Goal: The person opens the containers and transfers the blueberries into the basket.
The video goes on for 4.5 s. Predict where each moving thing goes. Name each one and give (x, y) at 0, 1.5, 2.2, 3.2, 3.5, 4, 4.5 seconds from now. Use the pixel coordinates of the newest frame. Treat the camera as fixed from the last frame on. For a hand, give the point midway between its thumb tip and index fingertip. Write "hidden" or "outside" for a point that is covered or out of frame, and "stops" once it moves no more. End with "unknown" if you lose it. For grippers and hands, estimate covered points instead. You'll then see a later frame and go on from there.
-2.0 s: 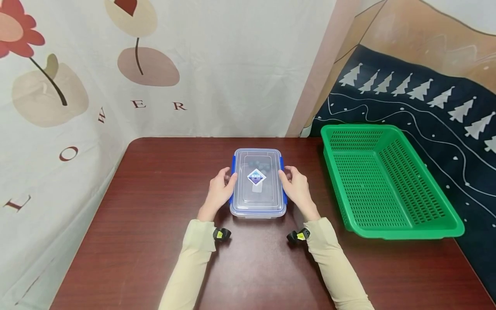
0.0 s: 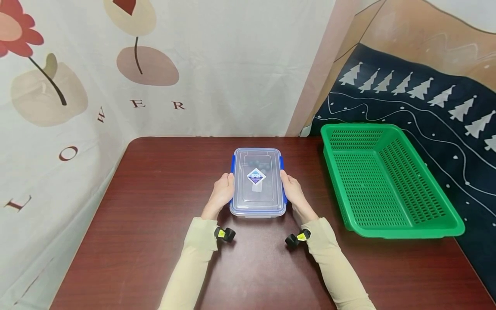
clear plastic lid with diamond label: (257, 181) (257, 181) (257, 181) (259, 181) (256, 179) (238, 178) (206, 190)
left hand: (225, 177) (224, 183) (222, 177) (230, 177) (226, 175) (207, 175) (175, 186)
right hand: (274, 174) (275, 180) (281, 180) (275, 180) (273, 178) (257, 178) (227, 189)

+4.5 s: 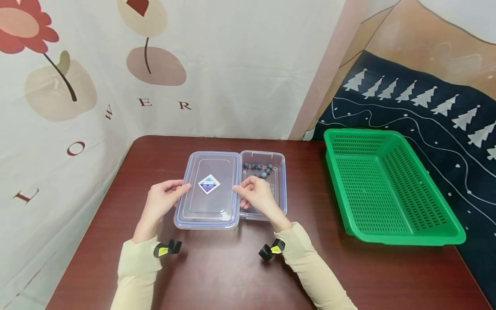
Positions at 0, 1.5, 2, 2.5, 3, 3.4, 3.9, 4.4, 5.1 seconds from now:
clear plastic lid with diamond label: (209, 189) (180, 216) stops
left hand: (179, 185) (150, 212) (150, 215) (147, 209) (174, 189) (203, 179) (223, 176) (230, 178) (230, 180)
right hand: (230, 189) (194, 221) (195, 223) (195, 220) (218, 185) (234, 164) (238, 163) (241, 169) (242, 174)

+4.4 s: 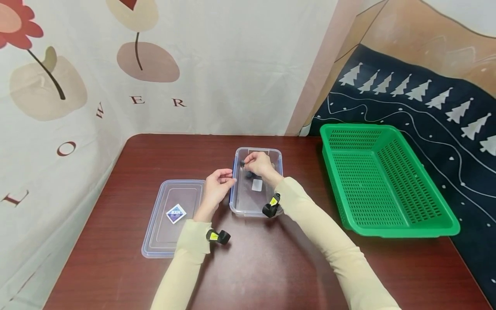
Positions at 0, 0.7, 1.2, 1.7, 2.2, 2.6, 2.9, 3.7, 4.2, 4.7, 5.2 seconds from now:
blueberry: (249, 176) (249, 176) (248, 176) (247, 172) (250, 161) (258, 153) (270, 146) (318, 140) (343, 142) (347, 147) hidden
right hand: (238, 166) (239, 172) (239, 175) (239, 171) (243, 160) (251, 151) (264, 144) (311, 138) (336, 140) (342, 145) (340, 139)

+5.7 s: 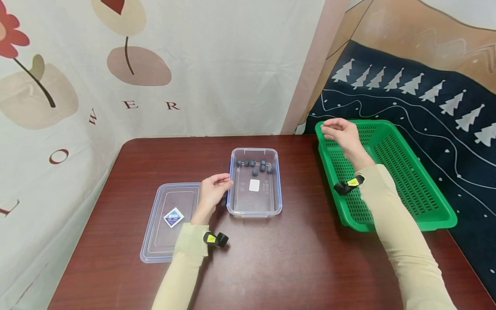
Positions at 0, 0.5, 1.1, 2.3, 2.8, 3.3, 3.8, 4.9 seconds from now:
blueberry: (255, 173) (255, 173) (255, 173) hidden (253, 174) (252, 173) (250, 167) (295, 130)
right hand: (316, 126) (284, 127) (251, 150) (243, 167) (246, 175) (245, 177) (242, 168) (288, 130)

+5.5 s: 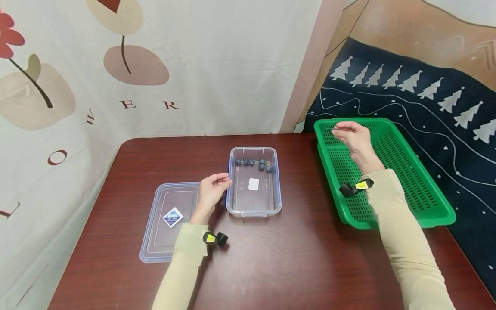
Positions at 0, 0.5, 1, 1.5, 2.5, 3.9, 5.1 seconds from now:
blueberry: (335, 128) (348, 136) (336, 159) hidden hidden hidden hidden
right hand: (328, 127) (342, 135) (343, 138) (327, 125) (260, 139) (230, 160) (230, 166)

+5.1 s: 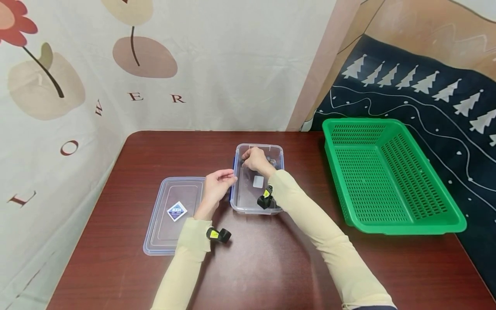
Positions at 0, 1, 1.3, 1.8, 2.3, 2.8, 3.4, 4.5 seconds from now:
blueberry: hidden (242, 166) (244, 162) (252, 150) (273, 136) (304, 128) (347, 133) hidden
right hand: (236, 163) (234, 167) (236, 164) (244, 150) (266, 135) (300, 128) (340, 133) (353, 142)

